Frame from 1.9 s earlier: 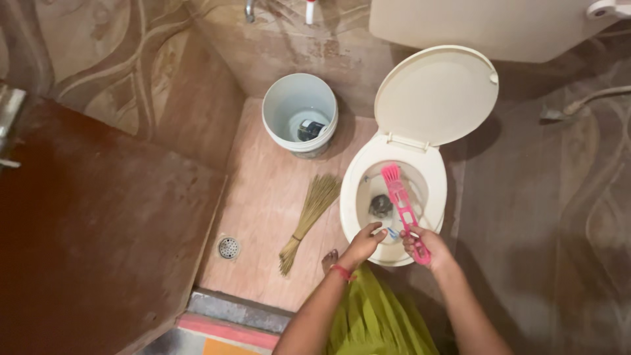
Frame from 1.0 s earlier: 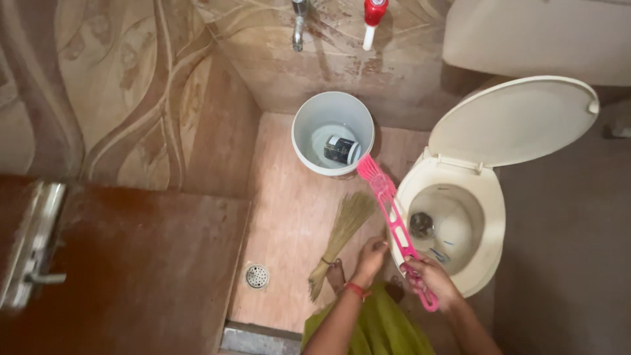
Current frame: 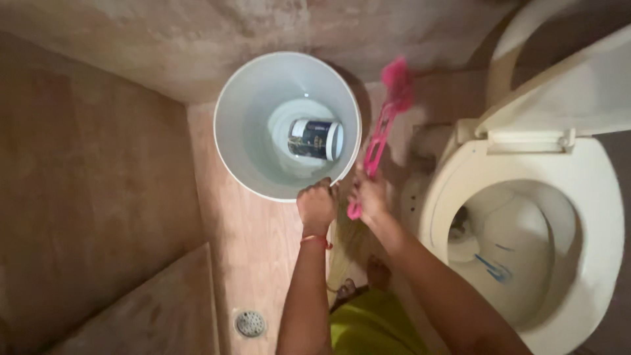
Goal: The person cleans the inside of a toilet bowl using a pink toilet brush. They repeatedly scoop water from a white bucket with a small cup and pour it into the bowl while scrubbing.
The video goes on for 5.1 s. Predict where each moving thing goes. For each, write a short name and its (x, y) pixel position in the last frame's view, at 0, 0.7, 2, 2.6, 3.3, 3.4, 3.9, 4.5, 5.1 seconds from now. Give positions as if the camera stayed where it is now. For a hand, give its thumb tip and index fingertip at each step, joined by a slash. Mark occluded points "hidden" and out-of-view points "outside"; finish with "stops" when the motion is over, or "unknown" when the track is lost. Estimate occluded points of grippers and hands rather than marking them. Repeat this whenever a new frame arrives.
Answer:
pink toilet brush: (380, 136) (399, 162) (390, 159) (485, 265) (507, 291) (511, 288) (488, 258) (507, 265) (523, 279)
small dark cup with white interior: (315, 140) (326, 147) (313, 190) outside outside outside outside outside outside
white plastic bucket: (288, 128) (321, 156) (324, 133) (324, 154) stops
left hand: (335, 187)/(327, 184) (343, 176)/(350, 160) (332, 215)/(324, 212) (458, 350)/(452, 342) outside outside outside outside outside
right hand: (356, 167)/(360, 170) (363, 214)/(376, 201) (368, 183)/(372, 186) outside/(501, 328) outside/(502, 327) (509, 342)/(516, 314) (501, 306)/(496, 290) (499, 316)/(496, 299) (514, 326)/(514, 306)

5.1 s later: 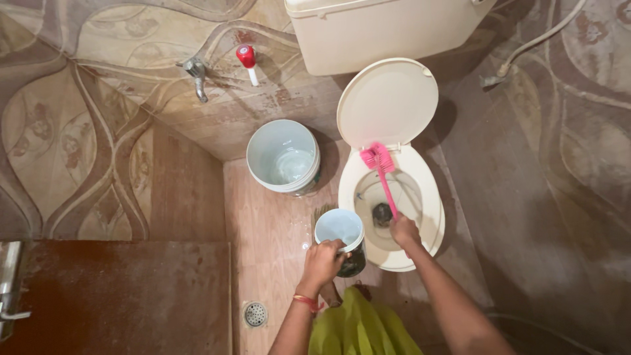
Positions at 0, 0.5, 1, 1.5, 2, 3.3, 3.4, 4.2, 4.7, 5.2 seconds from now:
pink toilet brush: (387, 193) (385, 192) (382, 209) (376, 225) (369, 232) (380, 216) (380, 214) (393, 217) (381, 219) (384, 240)
small dark cup with white interior: (341, 238) (338, 234) (336, 235) (321, 240) (307, 238) (324, 230) (326, 221) (354, 212) (335, 228) (333, 231)
left hand: (349, 256)/(343, 249) (345, 252)/(339, 247) (343, 252)/(337, 246) (327, 256)/(322, 250) (311, 255)/(306, 250) (326, 248)/(326, 243) (328, 246)/(327, 241) (355, 233)/(352, 229) (339, 247)/(337, 242) (338, 247)/(333, 243)
right hand: (390, 220)/(395, 215) (380, 218)/(385, 215) (389, 237)/(391, 233) (391, 256)/(389, 254) (376, 265)/(379, 262) (396, 245)/(389, 234) (401, 252)/(392, 239) (406, 251)/(403, 237) (391, 245)/(390, 242) (406, 258)/(393, 250)

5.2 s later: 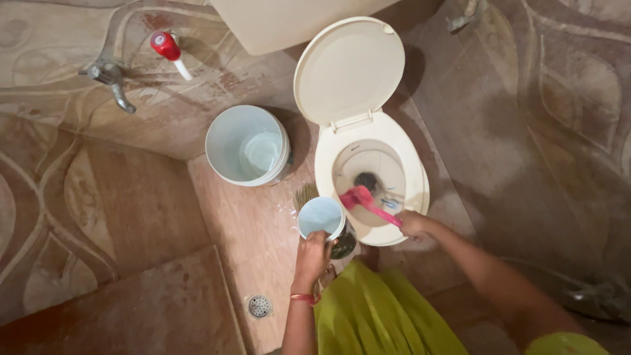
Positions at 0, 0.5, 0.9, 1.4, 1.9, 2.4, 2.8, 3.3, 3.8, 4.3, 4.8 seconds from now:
pink toilet brush: (380, 212) (374, 208) (386, 185) (394, 187) (383, 210) (384, 219) (372, 195) (378, 180) (376, 202) (394, 176) (400, 189)
small dark cup with white interior: (325, 224) (325, 219) (326, 218) (331, 229) (329, 231) (325, 236) (328, 236) (335, 229) (331, 230) (330, 228) (328, 220)
left hand: (334, 240)/(327, 236) (336, 238)/(331, 236) (338, 238)/(333, 235) (341, 249)/(336, 245) (338, 253)/(335, 248) (334, 255)/(331, 251) (337, 257)/(333, 253) (344, 252)/(341, 248) (340, 252)/(338, 248) (340, 253)/(337, 248) (339, 244)/(336, 241)
right hand: (405, 227)/(390, 220) (398, 225)/(391, 226) (381, 198)/(381, 197) (391, 207)/(392, 204) (417, 236)/(399, 222) (411, 237)/(396, 225) (386, 222)/(379, 218) (382, 196)/(379, 193) (391, 224)/(387, 225) (420, 196)/(421, 190) (420, 203)/(419, 197)

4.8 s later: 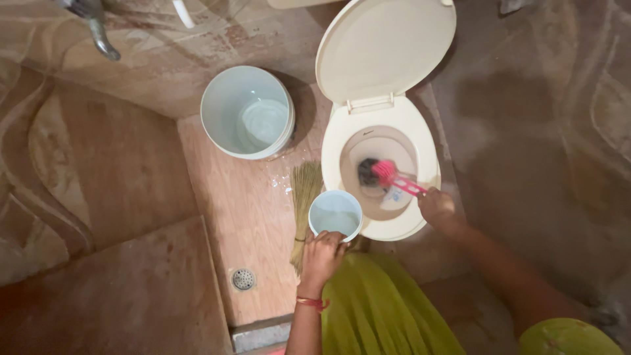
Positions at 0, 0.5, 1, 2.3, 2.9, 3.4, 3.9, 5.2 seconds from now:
pink toilet brush: (405, 184) (395, 201) (408, 184) (411, 176) (416, 202) (408, 193) (404, 197) (399, 204)
small dark cup with white interior: (335, 218) (337, 216) (340, 216) (337, 215) (323, 220) (326, 229) (323, 230) (336, 225)
left hand: (346, 244)/(342, 241) (349, 241)/(345, 238) (353, 237)/(345, 234) (350, 239)/(342, 235) (334, 245)/(327, 243) (336, 251)/(330, 248) (331, 253)/(328, 249) (342, 247)/(341, 239)
right hand: (425, 202)/(424, 196) (408, 218)/(410, 217) (429, 202)/(429, 198) (433, 205)/(432, 195) (425, 225)/(425, 222) (416, 227)/(417, 222) (416, 222)/(414, 219) (394, 206)/(394, 204)

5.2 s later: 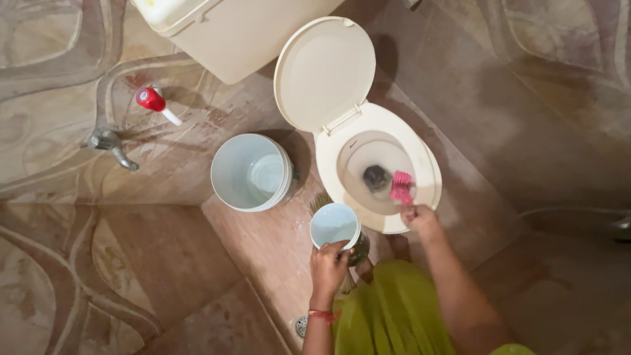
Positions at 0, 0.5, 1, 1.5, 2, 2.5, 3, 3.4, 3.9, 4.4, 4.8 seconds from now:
pink toilet brush: (406, 199) (380, 195) (400, 210) (412, 181) (403, 206) (437, 205) (428, 203) (445, 194) (469, 218) (431, 245) (426, 234)
small dark cup with white interior: (337, 232) (337, 229) (337, 229) (330, 231) (332, 228) (345, 233) (338, 244) (345, 249) (352, 261) (336, 275) (349, 273)
left hand: (350, 250)/(347, 242) (350, 250)/(348, 245) (349, 250)/(348, 243) (343, 252)/(342, 247) (346, 250)/(343, 246) (359, 255)/(356, 250) (355, 265)/(353, 260) (362, 268)/(358, 261) (369, 279)/(363, 272) (353, 292)/(347, 286) (366, 289)/(360, 280)
right hand: (404, 203)/(402, 201) (399, 218)/(391, 213) (415, 221)/(415, 224) (432, 203)/(434, 197) (438, 222)/(431, 217) (477, 224)/(468, 209) (464, 208)/(463, 205) (493, 217)/(489, 212) (520, 246)/(512, 239) (496, 282)/(494, 277) (483, 273)/(478, 268)

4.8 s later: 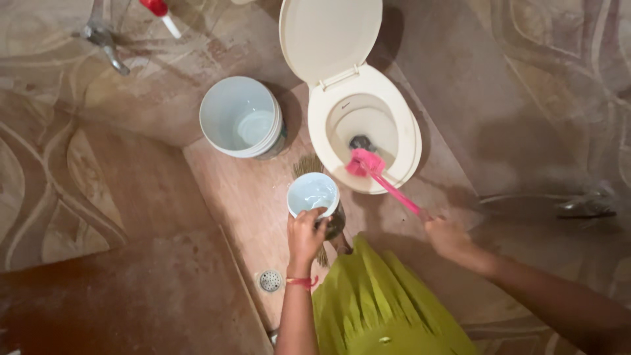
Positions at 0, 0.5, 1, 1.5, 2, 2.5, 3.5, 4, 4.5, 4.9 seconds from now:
pink toilet brush: (391, 190) (364, 169) (358, 149) (361, 142) (357, 150) (395, 151) (386, 160) (367, 168) (372, 160) (362, 149)
small dark cup with white interior: (315, 201) (323, 191) (310, 189) (306, 166) (307, 159) (307, 152) (312, 154) stops
left hand: (329, 217)/(325, 209) (336, 208)/(334, 202) (324, 206)/(321, 200) (317, 185)/(316, 178) (319, 179)/(315, 161) (322, 171)/(317, 154) (329, 171)/(326, 167) (331, 166)/(328, 161) stops
right hand: (436, 228)/(432, 224) (394, 206)/(395, 205) (376, 171)/(371, 170) (380, 167)/(374, 165) (373, 172)/(368, 171) (417, 160)/(417, 158) (401, 167)/(406, 168) (373, 180)/(373, 180) (380, 185)/(378, 182) (369, 169)/(366, 168)

